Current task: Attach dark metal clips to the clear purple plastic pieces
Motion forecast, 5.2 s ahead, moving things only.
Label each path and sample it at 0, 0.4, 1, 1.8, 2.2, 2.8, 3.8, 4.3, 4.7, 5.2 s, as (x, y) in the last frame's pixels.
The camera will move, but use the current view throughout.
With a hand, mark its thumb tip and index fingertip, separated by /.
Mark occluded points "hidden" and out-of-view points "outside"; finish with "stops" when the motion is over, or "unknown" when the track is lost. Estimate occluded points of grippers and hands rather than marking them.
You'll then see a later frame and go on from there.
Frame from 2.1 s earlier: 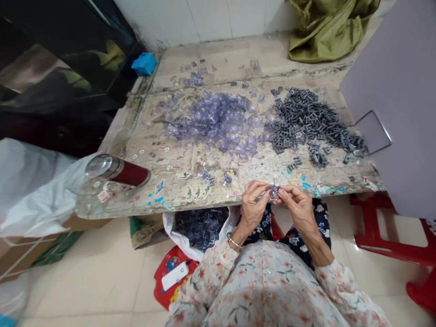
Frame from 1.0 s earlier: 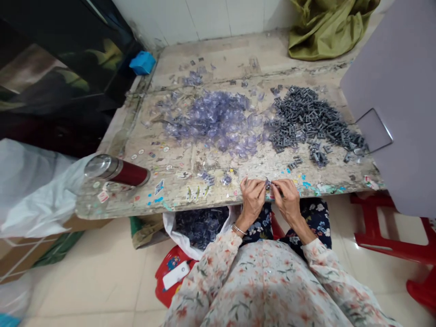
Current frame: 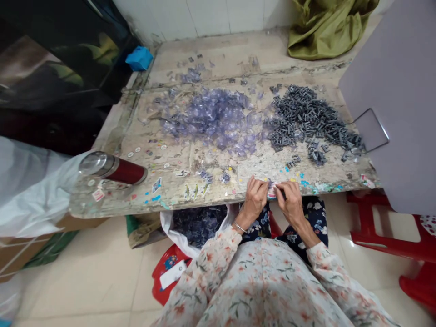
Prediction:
left hand: (268, 188)/(274, 187) (269, 187)/(269, 187) (272, 193)/(275, 190) (275, 196)/(278, 204) (276, 195)/(279, 203) (276, 187)/(279, 194) (266, 180)/(270, 180) (266, 185)/(270, 186) (267, 186)/(271, 189) (269, 183)/(271, 185)
right hand: (279, 189)/(274, 186) (276, 192)/(267, 184) (273, 197)/(270, 185) (274, 200)/(269, 184) (274, 199)/(269, 188) (278, 197)/(274, 178) (278, 183)/(272, 177) (272, 185)/(267, 183) (273, 186)/(268, 185) (276, 186)/(274, 181)

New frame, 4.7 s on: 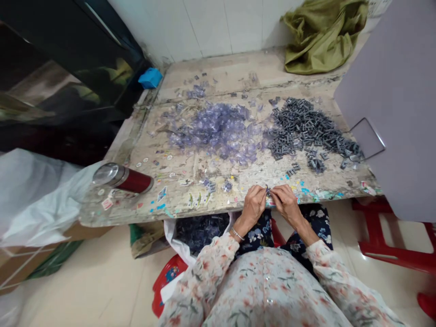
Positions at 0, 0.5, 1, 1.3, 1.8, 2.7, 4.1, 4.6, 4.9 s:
clear purple plastic piece with dark clip: (268, 192) (272, 192) (275, 198) (276, 200) (279, 197) (272, 193) (269, 193) (271, 198) (271, 201)
left hand: (267, 193)/(271, 196) (269, 191)/(271, 193) (272, 199)/(276, 199) (273, 201)/(278, 201) (273, 199)/(277, 201) (270, 198)/(275, 194) (268, 193)/(272, 191) (270, 200)/(276, 195) (271, 201)/(278, 201)
right hand: (273, 194)/(268, 193) (276, 194)/(273, 188) (276, 204)/(281, 210) (275, 205)/(281, 210) (280, 203)/(280, 197) (275, 198)/(271, 196) (273, 200)/(270, 189) (274, 206)/(271, 194) (275, 211)/(271, 197)

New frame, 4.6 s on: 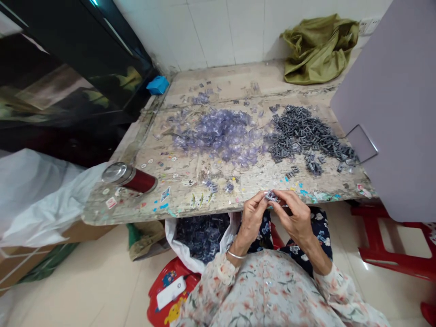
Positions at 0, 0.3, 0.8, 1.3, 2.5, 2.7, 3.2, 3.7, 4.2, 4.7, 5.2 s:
clear purple plastic piece with dark clip: (270, 196) (271, 198) (271, 200) (278, 205) (270, 192) (270, 194) (268, 195) (269, 197) (270, 197) hidden hidden
left hand: (269, 197)/(275, 194) (271, 198)/(277, 199) (273, 202)/(278, 201) (276, 205)/(280, 206) (267, 195)/(272, 190) (267, 196)/(271, 193) (267, 197)/(270, 196) (267, 199)/(270, 203) (267, 201)/(269, 202) (230, 188)/(233, 184) (241, 181)/(245, 174)
right hand: (274, 203)/(271, 192) (275, 207)/(271, 193) (275, 209)/(269, 199) (272, 213)/(269, 194) (276, 195)/(273, 194) (275, 194)/(271, 194) (273, 198)/(269, 196) stops

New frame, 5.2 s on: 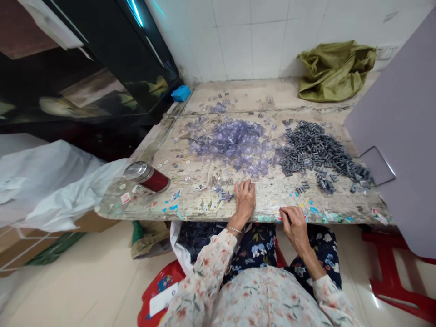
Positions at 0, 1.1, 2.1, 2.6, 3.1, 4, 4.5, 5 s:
clear purple plastic piece: hidden hidden (272, 194) (273, 195) (277, 198) (283, 204) (284, 205) (287, 206)
dark metal clip: (300, 190) (300, 190) (300, 190) (300, 190) (296, 191) (293, 209) (287, 205) (291, 201)
left hand: (251, 192)/(255, 185) (245, 193)/(249, 184) (271, 198)/(274, 197) (272, 197)/(276, 200) (276, 202)/(279, 201) (284, 201)/(283, 203) (283, 203)/(286, 209) (286, 204)/(289, 211)
right hand: (283, 213)/(279, 211) (275, 181)/(275, 184) (286, 197)/(284, 196) (289, 198)/(287, 194) (298, 197)/(294, 187) (296, 217)/(291, 210) (290, 217)/(285, 206) (296, 205)/(292, 202)

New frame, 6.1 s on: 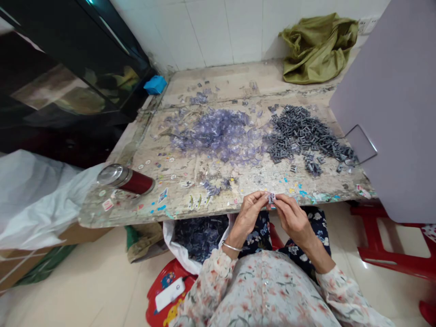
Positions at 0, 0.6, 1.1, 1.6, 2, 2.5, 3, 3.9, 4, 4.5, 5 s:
clear purple plastic piece: (271, 198) (272, 198) (273, 197) (270, 198) (272, 201) (270, 202) (268, 202) (269, 196) (270, 196) (270, 197) (258, 194)
dark metal clip: (272, 198) (274, 198) (274, 197) (272, 198) (273, 201) (271, 202) (270, 203) (270, 197) (270, 196) (270, 197) (259, 195)
left hand: (272, 195)/(274, 199) (273, 196)/(273, 199) (273, 194)/(274, 198) (272, 194)/(274, 198) (273, 197)/(274, 201) (270, 199)/(272, 203) (270, 200)/(272, 204) (268, 199)/(272, 197) (267, 199)/(272, 196) (266, 201)/(272, 196) (255, 196)/(259, 193)
right hand: (278, 209)/(270, 201) (279, 210)/(271, 201) (280, 208)/(273, 198) (276, 208)/(271, 200) (276, 209)/(273, 199) (274, 210)/(269, 195) (273, 209)/(268, 197) (275, 199)/(271, 196) (275, 199)/(271, 196) (275, 201)/(270, 200) (284, 196)/(281, 191)

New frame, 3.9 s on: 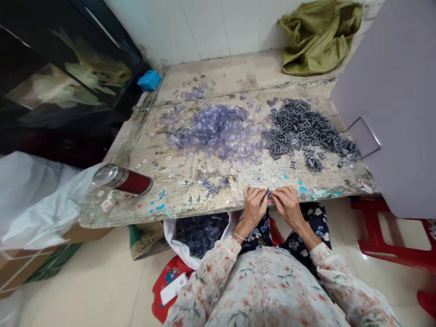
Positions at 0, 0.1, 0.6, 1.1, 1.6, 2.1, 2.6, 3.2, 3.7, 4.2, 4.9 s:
clear purple plastic piece: (268, 193) (269, 193) (269, 194) (257, 191) hidden hidden hidden hidden hidden hidden hidden
dark metal clip: (269, 194) (270, 193) (270, 194) (258, 192) hidden hidden hidden hidden hidden hidden hidden
dark metal clip: (293, 164) (293, 164) (293, 164) (293, 164) (289, 168) (284, 176) (273, 184) (268, 185) (269, 190) stops
left hand: (267, 196)/(271, 194) (267, 196)/(271, 194) (265, 199)/(272, 193) (254, 194)/(259, 190) (237, 188)/(241, 179) (259, 179)/(260, 176) (261, 185)/(263, 171) (265, 186)/(268, 188) (264, 188)/(269, 191) stops
right hand: (274, 196)/(270, 193) (274, 196)/(270, 193) (274, 198)/(270, 197) (284, 193)/(281, 188) (294, 171)/(289, 168) (286, 178)/(283, 177) (275, 186)/(272, 182) (271, 190)/(267, 186) (272, 197)/(267, 192) stops

